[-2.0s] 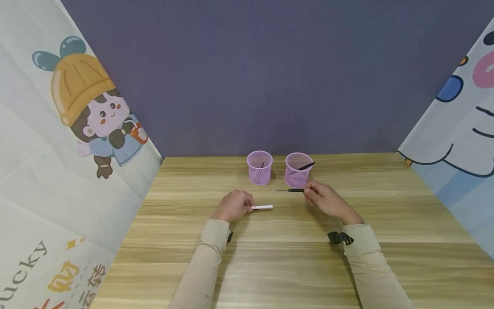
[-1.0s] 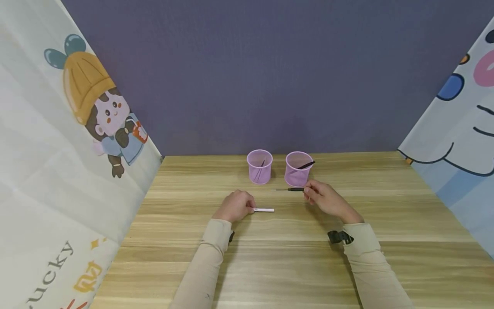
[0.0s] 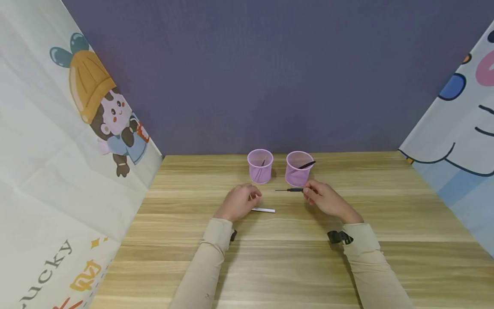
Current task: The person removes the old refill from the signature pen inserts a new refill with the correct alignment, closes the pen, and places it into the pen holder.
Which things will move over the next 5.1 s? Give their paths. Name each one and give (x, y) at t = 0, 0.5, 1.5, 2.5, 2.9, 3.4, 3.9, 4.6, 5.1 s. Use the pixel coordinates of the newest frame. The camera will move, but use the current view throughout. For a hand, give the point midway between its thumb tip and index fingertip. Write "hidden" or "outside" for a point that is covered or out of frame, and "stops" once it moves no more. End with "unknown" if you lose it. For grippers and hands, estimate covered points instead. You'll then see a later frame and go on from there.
black pen grip section: (297, 190) (293, 191) (293, 189) (288, 200) (288, 200) stops
thin pen refill: (287, 190) (283, 191) (282, 190) (274, 200) (272, 200) (270, 199) (269, 198) (267, 198) (265, 196)
left hand: (263, 199) (269, 194) (273, 193) (264, 201) (263, 201) (261, 200) (259, 199) (256, 198) (253, 197)
right hand: (307, 194) (303, 195) (302, 193) (297, 203) (297, 203) (298, 203) (299, 203) stops

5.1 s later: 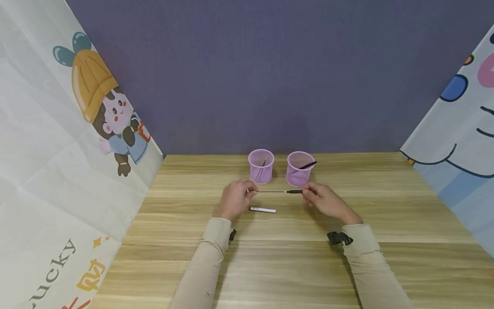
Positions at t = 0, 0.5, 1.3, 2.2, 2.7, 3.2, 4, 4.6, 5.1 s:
thin pen refill: (270, 191) (266, 190) (261, 195) stops
left hand: (259, 193) (256, 192) (251, 197) (249, 199) (248, 198) (248, 198) (251, 194) (255, 174) (259, 159)

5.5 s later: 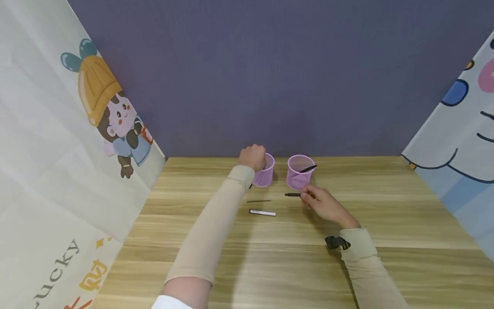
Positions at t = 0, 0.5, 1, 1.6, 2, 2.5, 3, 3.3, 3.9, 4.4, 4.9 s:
thin pen refill: hidden hidden hidden (258, 158) (258, 162) (260, 170) (259, 183) (258, 186) (264, 193) stops
left hand: (265, 160) (268, 157) (268, 156) (255, 150) (251, 161) (251, 178) (249, 188) (249, 192) (253, 196) stops

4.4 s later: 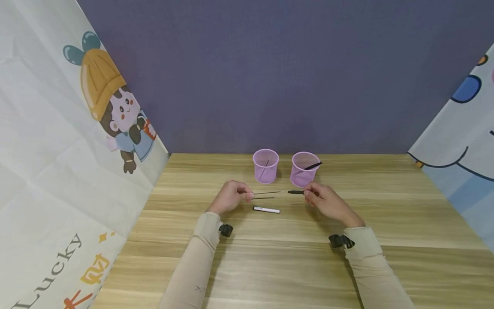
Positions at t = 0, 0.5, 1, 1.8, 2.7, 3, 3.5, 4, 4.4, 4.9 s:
thin pen refill: (266, 192) (267, 193) (269, 193) (270, 194) (274, 195) (275, 196) (275, 196) stops
left hand: (255, 198) (256, 199) (257, 199) (258, 198) (263, 199) (264, 200) (264, 200) stops

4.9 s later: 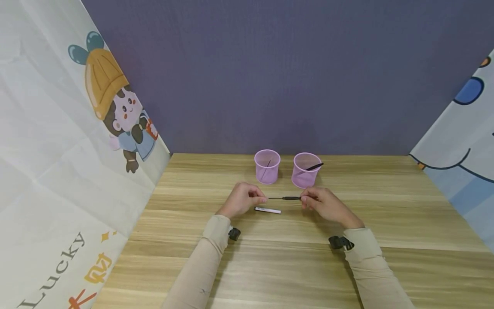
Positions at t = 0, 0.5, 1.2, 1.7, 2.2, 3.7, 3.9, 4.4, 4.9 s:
thin pen refill: (280, 198) (281, 198) (282, 198) (283, 198) (284, 199) (287, 198) (290, 197) stops
left hand: (268, 202) (269, 200) (270, 201) (271, 202) (271, 202) (261, 212) (261, 212) (261, 209) (259, 204)

